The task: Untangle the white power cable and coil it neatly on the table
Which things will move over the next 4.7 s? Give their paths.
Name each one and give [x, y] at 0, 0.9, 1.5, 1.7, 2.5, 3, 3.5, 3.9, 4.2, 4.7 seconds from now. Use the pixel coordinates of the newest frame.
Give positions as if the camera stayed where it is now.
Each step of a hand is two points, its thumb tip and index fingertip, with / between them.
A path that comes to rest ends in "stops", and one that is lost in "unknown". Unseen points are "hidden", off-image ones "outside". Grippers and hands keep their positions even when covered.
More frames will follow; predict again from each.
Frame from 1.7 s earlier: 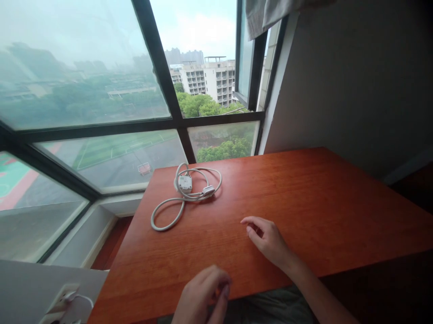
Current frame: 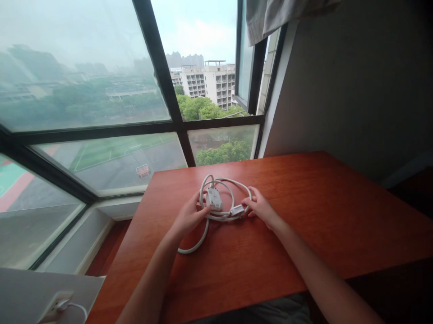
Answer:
white power cable with plug and socket box: [215, 210] [215, 215] [222, 215] [222, 215] [215, 214] [214, 215] [217, 218] [219, 223] [215, 213] [211, 204]
left hand: [211, 205]/[210, 192] [213, 208]/[209, 197] [214, 211]/[214, 196] [212, 209]/[214, 204] [207, 202]/[205, 204] [208, 208]/[209, 208] [208, 211]/[210, 207] [214, 210]/[218, 200] [206, 202]/[209, 194] [202, 198]/[205, 195]
right hand: [244, 199]/[246, 188] [250, 205]/[246, 198] [247, 198]/[247, 187] [246, 199]/[247, 190] [235, 203]/[231, 193] [227, 202]/[222, 201] [217, 182]/[216, 186] [209, 185]/[207, 187] [215, 173]/[212, 169] [216, 215]/[213, 195]

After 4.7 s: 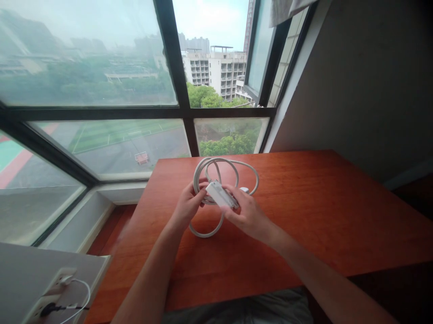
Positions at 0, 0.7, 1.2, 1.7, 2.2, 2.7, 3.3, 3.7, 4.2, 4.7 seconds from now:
white power cable with plug and socket box: [218, 195] [216, 193] [213, 196] [216, 196] [213, 198] [213, 197] [215, 195] [217, 195] [220, 197] [229, 199]
left hand: [210, 188]/[211, 185] [208, 195]/[211, 197] [206, 195]/[208, 196] [207, 196]/[210, 197] [204, 195]/[207, 194] [201, 188]/[201, 185] [193, 181]/[194, 182] [195, 181]/[198, 180] [193, 179]/[202, 184] [195, 180]/[197, 176]
right hand: [224, 206]/[221, 186] [212, 183]/[215, 174] [220, 179]/[215, 175] [210, 186]/[210, 184] [216, 196]/[210, 192] [246, 196]/[243, 192] [248, 206]/[251, 209] [240, 205]/[237, 184] [270, 170]/[261, 174] [313, 197]/[297, 204]

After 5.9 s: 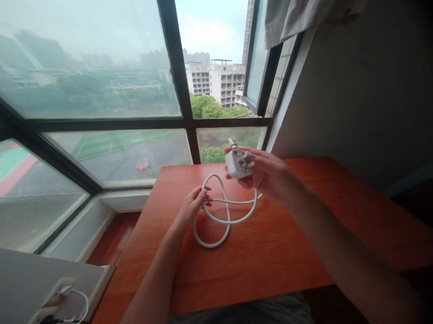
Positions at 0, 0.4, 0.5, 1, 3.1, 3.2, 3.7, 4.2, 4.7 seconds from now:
white power cable with plug and socket box: [227, 202] [225, 197] [227, 202] [229, 202] [246, 193] [247, 193] [236, 199] [236, 219] [214, 208]
right hand: [246, 156]/[230, 154] [206, 209]/[204, 206] [214, 222]/[213, 216] [241, 191]/[238, 188] unknown

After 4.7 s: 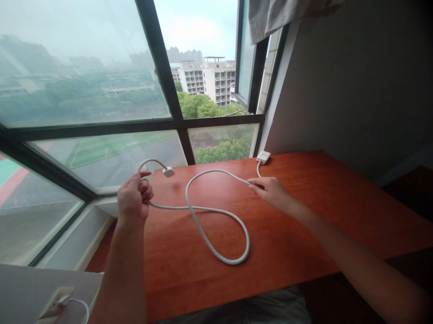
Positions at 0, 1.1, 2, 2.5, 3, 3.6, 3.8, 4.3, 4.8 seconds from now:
white power cable with plug and socket box: [206, 209] [198, 216] [200, 215] [203, 215] [210, 216] [218, 222] [208, 219] [229, 211] [241, 217]
left hand: [144, 173]/[150, 174] [136, 173]/[141, 170] [116, 175]/[124, 172] [143, 179]/[147, 176] [165, 184]/[167, 183] [217, 231]/[224, 212] [230, 258]/[241, 243] [262, 221]/[268, 217] [243, 141]/[238, 160]
right hand: [250, 186]/[245, 185] [235, 202]/[235, 204] [231, 203]/[232, 204] [231, 206]/[232, 206] [250, 185]/[253, 187] [268, 169]/[267, 174] [276, 155]/[273, 158] [282, 134]/[274, 135] [248, 144]/[247, 141]

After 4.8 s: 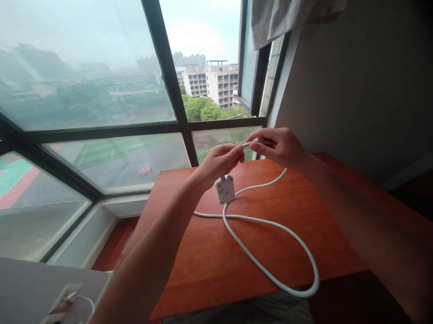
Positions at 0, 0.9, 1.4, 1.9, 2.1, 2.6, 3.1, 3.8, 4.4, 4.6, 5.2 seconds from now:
white power cable with plug and socket box: [244, 218] [238, 218] [232, 217] [234, 216] [234, 217] [237, 217] [219, 204] [216, 213] [212, 219] [208, 214] [215, 223]
left hand: [246, 144]/[241, 163] [208, 159]/[209, 169] [213, 165]/[220, 170] [209, 165]/[211, 163] [212, 170]/[207, 167] [221, 180]/[228, 182] [214, 170]/[214, 171] [227, 178]/[227, 187] [198, 146]/[200, 156] [180, 122]/[184, 139] [125, 106]/[136, 119]
right hand: [251, 147]/[250, 144] [251, 134]/[250, 144] [248, 137]/[248, 140] [243, 137]/[243, 141] [240, 142]/[241, 145] [243, 139]/[243, 140] [261, 170]/[262, 158] [271, 149]/[269, 149] [269, 131]/[266, 138] [263, 147]/[259, 150] [248, 189]/[248, 194]

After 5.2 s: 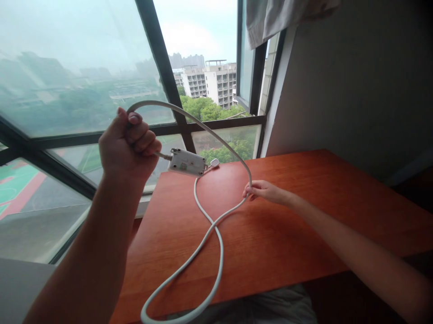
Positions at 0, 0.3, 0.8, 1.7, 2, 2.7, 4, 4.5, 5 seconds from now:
white power cable with plug and socket box: [214, 222] [220, 225] [217, 210] [210, 203] [210, 203] [205, 201] [219, 202] [221, 193] hidden
left hand: [124, 111]/[134, 124] [160, 142]/[165, 156] [202, 159]/[204, 167] [218, 164]/[213, 164] [211, 158]/[210, 164] [220, 169]/[218, 175] [219, 165]/[218, 167] [217, 189]/[221, 182] [243, 196]/[250, 179]
right hand: [247, 188]/[248, 193] [253, 165]/[254, 170] [255, 151]/[254, 155] [246, 144]/[249, 144] [247, 143]/[250, 143] [262, 144]/[260, 146] [230, 169]/[226, 169] [230, 163]/[226, 169] unknown

